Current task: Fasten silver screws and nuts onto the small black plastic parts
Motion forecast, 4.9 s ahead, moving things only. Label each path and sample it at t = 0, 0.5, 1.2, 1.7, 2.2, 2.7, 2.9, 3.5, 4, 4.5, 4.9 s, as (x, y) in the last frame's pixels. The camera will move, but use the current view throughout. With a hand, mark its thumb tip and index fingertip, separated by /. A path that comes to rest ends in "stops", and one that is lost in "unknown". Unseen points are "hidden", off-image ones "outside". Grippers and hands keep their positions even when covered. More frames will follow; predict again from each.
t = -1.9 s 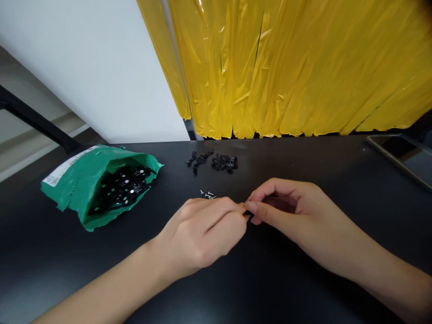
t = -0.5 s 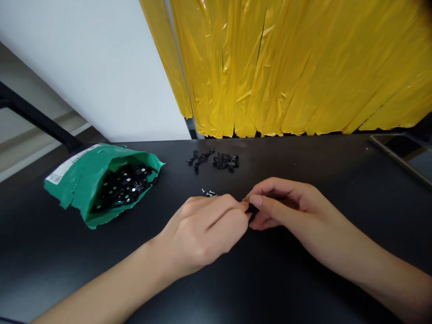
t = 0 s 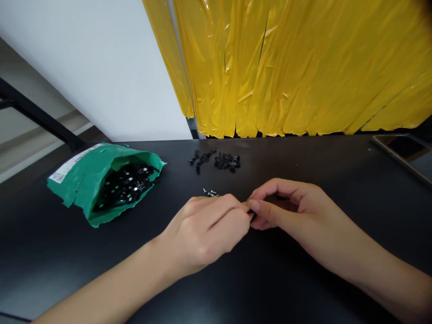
small black plastic part with a long arm: (252, 214) (252, 210) (244, 190) (245, 194) (244, 202) (246, 224) (249, 223) (252, 222) (252, 224) (251, 226) (232, 192)
small silver screw: hidden hidden hidden hidden hidden hidden hidden hidden hidden (257, 223) (254, 205)
left hand: (239, 213)/(233, 236) (244, 210)/(230, 236) (242, 199)/(210, 196) (252, 210)/(240, 195) (238, 203)/(238, 204) (245, 222)/(242, 234) (245, 226)/(240, 237) (245, 225)/(239, 236) (249, 229)/(242, 244) (244, 226)/(239, 229) (231, 192)/(242, 189)
right hand: (245, 208)/(247, 206) (248, 200)/(246, 203) (253, 195)/(242, 189) (243, 198)/(245, 198) (243, 196)/(240, 204) (250, 227)/(251, 221) (250, 226)/(254, 224) (259, 229)/(255, 221) (265, 236)/(256, 228) (263, 223)/(253, 225) (259, 203)/(248, 203)

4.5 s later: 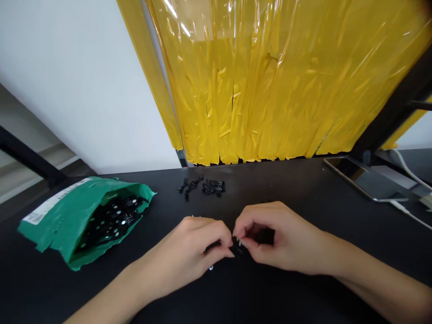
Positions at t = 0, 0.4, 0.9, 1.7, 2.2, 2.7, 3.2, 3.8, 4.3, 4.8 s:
small black plastic part with a long arm: (236, 248) (219, 217) (210, 207) (223, 219) (225, 223) (227, 230) (227, 222) (225, 223) (226, 222) (230, 234)
small silver screw: (240, 243) (239, 228) (236, 228) (230, 228) hidden hidden hidden hidden hidden hidden
left hand: (230, 248)/(226, 251) (217, 217)/(227, 213) (212, 209)/(217, 204) (231, 234)/(221, 227) (236, 244)/(224, 235) (232, 246)/(224, 242) (231, 231)/(229, 230) (233, 236)/(227, 232) (220, 228)/(224, 222) (222, 236)/(227, 232)
right hand: (245, 243)/(236, 245) (243, 225)/(234, 226) (225, 244)/(224, 251) (232, 220)/(224, 225) (228, 223)/(224, 222) (230, 231)/(220, 231) (231, 226)/(219, 220) (229, 225)/(218, 222) (239, 225)/(228, 231) (236, 217)/(235, 220)

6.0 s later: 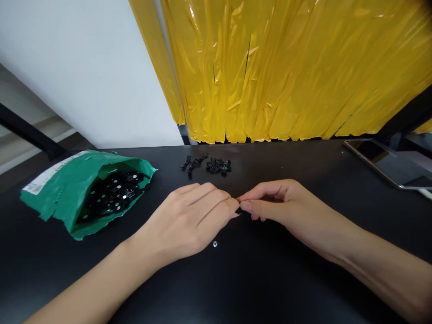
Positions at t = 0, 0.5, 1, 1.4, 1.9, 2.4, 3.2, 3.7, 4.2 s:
small black plastic part with a long arm: (239, 210) (238, 208) (240, 206) (241, 208) (241, 210) (242, 201) (243, 195) (242, 207) (246, 209)
left hand: (230, 214)/(236, 208) (232, 213)/(234, 208) (234, 213)/(233, 206) (235, 215)/(235, 208) (236, 216)/(235, 208) (238, 207)/(234, 207) (235, 200)/(238, 207) (246, 197)/(241, 208) (244, 209)/(242, 210)
right hand: (237, 205)/(236, 205) (237, 207)/(239, 209) (239, 206)/(241, 208) (238, 207)/(240, 211) (236, 208)/(244, 211) (243, 192)/(244, 204) (245, 193)/(231, 189) (246, 204)/(237, 199) (248, 203)/(244, 203)

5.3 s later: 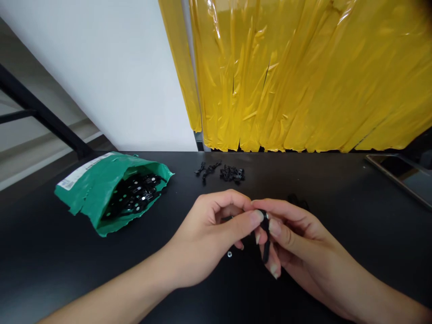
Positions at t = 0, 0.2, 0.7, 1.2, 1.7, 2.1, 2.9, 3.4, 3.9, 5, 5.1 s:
left hand: (273, 220)/(264, 226) (270, 211)/(264, 222) (273, 218)/(263, 228) (275, 214)/(263, 223) (278, 224)/(261, 229) (265, 210)/(265, 237) (270, 213)/(263, 230) (273, 220)/(265, 231) (273, 224)/(268, 226) (262, 207)/(262, 234) (264, 206)/(266, 233)
right hand: (268, 222)/(254, 207) (269, 227)/(253, 204) (264, 222)/(253, 210) (269, 220)/(256, 207) (271, 221)/(263, 211) (273, 221)/(267, 213) (271, 222)/(268, 216) (271, 222)/(269, 219) (273, 222)/(270, 217) (267, 226)/(260, 218) (267, 226)/(261, 215)

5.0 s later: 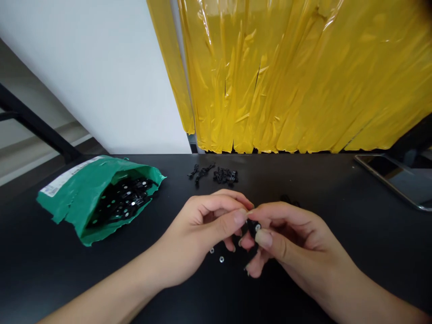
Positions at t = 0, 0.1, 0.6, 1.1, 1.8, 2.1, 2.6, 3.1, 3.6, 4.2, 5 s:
small black plastic part with a long arm: (252, 229) (253, 226) (256, 230) (256, 231) (259, 224) (257, 223) (249, 220) (254, 229) (260, 224) (260, 229) (255, 224)
small silver nut: (258, 228) (258, 225) (259, 230) (262, 229) hidden hidden hidden (252, 223) (259, 217) (260, 223) (254, 215)
left hand: (251, 212)/(251, 239) (253, 210)/(255, 238) (256, 223)/(253, 224) (256, 221)/(251, 241) (260, 221)/(259, 229) (260, 232)/(247, 220) (245, 226)/(252, 218) (253, 237)/(247, 231) (265, 250)/(254, 229) (256, 220)/(256, 234) (249, 214)/(249, 227)
right hand: (256, 231)/(248, 223) (256, 232)/(249, 220) (254, 233)/(250, 228) (258, 233)/(253, 227) (265, 224)/(254, 217) (261, 220)/(248, 209) (254, 223)/(240, 220) (267, 232)/(252, 227) (270, 235)/(263, 222) (266, 235)/(258, 241) (266, 230)/(258, 231)

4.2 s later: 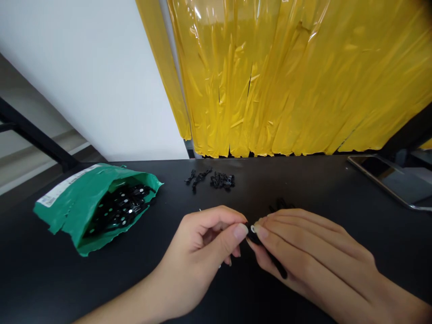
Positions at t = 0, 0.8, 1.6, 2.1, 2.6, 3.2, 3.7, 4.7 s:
small black plastic part with a long arm: (253, 235) (248, 230) (245, 236) (251, 241) (252, 248) (255, 238) (249, 230) (243, 219)
small silver nut: (253, 229) (247, 221) hidden hidden hidden hidden hidden hidden
left hand: (249, 226)/(250, 240) (242, 221)/(244, 233) (245, 225)/(239, 240) (249, 229)/(241, 247) (260, 240)/(243, 259) (254, 232)/(253, 238) (253, 228)/(248, 240) (236, 226)/(244, 221)
right hand: (258, 240)/(251, 247) (259, 236)/(251, 237) (253, 240)/(247, 235) (261, 249)/(243, 228) (258, 261)/(248, 237) (263, 244)/(251, 232) (256, 239)/(246, 223) (252, 228)/(235, 211)

